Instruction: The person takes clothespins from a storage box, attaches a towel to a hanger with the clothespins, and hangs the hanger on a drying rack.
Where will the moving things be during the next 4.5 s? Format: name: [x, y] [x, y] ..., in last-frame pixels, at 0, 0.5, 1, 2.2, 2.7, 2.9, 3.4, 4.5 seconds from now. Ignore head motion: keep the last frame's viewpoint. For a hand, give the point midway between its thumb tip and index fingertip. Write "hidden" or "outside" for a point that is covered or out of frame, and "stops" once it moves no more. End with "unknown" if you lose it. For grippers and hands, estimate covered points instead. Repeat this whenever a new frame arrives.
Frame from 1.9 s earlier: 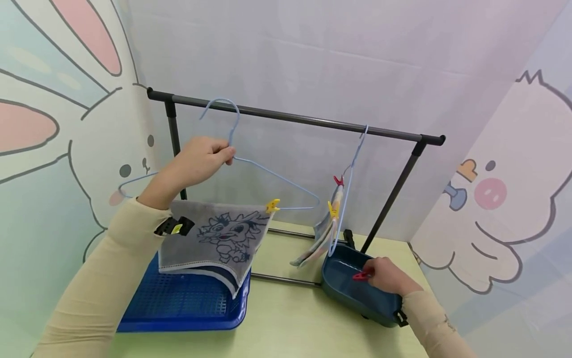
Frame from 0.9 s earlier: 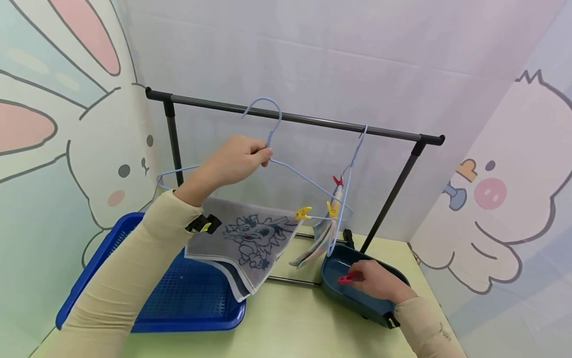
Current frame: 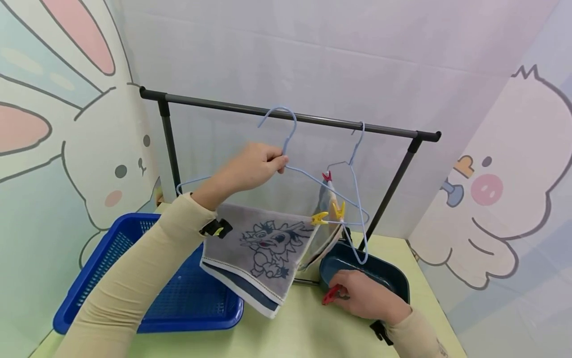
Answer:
light blue wire hanger: [280, 178] [291, 182] [297, 186] [302, 191] [306, 190] [306, 191] stops
gray towel with dragon print: [261, 252] [266, 253] [274, 257] [270, 265] [278, 263] [280, 263] [283, 263] [286, 266]
red clothespin: [331, 295] [317, 312] [289, 290] [258, 242] [259, 234] [260, 235] [261, 235] [259, 239]
yellow clothespin: [320, 219] [327, 221] [338, 222] [342, 217] [348, 218] stops
left hand: [284, 167] [296, 173] [301, 178] [301, 185] [305, 187] stops
right hand: [332, 304] [314, 318] [290, 297] [259, 246] [259, 240] [260, 240] [259, 241] [256, 243]

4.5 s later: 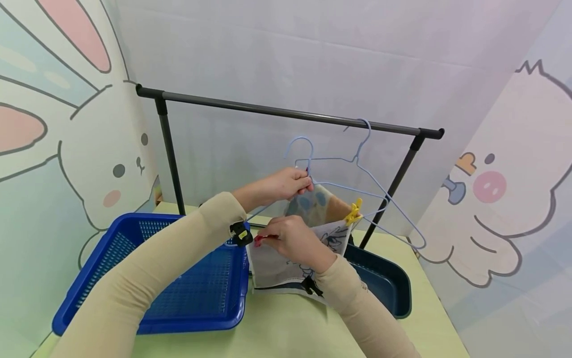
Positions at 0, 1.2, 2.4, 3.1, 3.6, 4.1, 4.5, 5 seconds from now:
light blue wire hanger: [312, 191] [312, 191] [302, 190] [284, 184] [272, 180] [267, 183] [266, 181] [272, 177]
gray towel with dragon print: [288, 266] [289, 270] [280, 262] [275, 251] [270, 248] [266, 247] [263, 244] [266, 238]
red clothespin: [260, 240] [259, 241] [246, 231] [229, 220] [217, 215] [213, 209] [213, 198] [224, 191]
yellow clothespin: [353, 217] [353, 217] [345, 217] [336, 211] [325, 214] [314, 218] [309, 220] [308, 221]
left hand: [312, 186] [311, 188] [302, 185] [286, 179] [274, 174] [269, 176] [265, 176] [272, 168]
right hand: [257, 244] [256, 247] [268, 239] [290, 230] [307, 221] [327, 208] stops

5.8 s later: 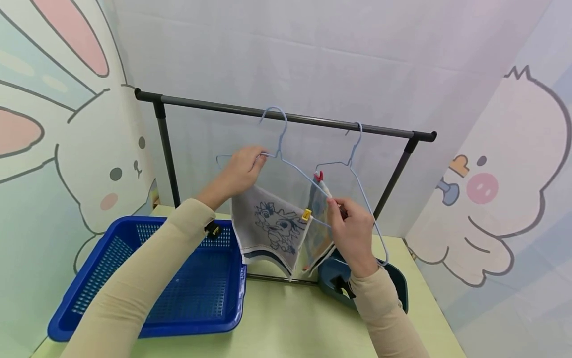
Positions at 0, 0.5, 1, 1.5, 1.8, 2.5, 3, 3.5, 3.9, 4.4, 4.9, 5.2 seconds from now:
light blue wire hanger: [277, 169] [282, 163] [284, 159] [282, 161] [278, 165] [273, 169] [272, 169] [271, 170] [271, 169] [271, 169] [273, 166] [276, 167]
gray towel with dragon print: [270, 227] [270, 220] [270, 215] [268, 215] [269, 219] [265, 224] [264, 225] [263, 226] [263, 226] [264, 226] [266, 223] [269, 220]
yellow clothespin: [307, 215] [305, 209] [304, 203] [301, 205] [298, 208] [288, 215] [285, 217] [282, 219] [281, 219] [281, 216] [283, 213] [286, 213]
right hand: [330, 203] [329, 199] [328, 195] [323, 195] [318, 199] [307, 206] [303, 209] [300, 212] [299, 212] [300, 211] [302, 215] [305, 221]

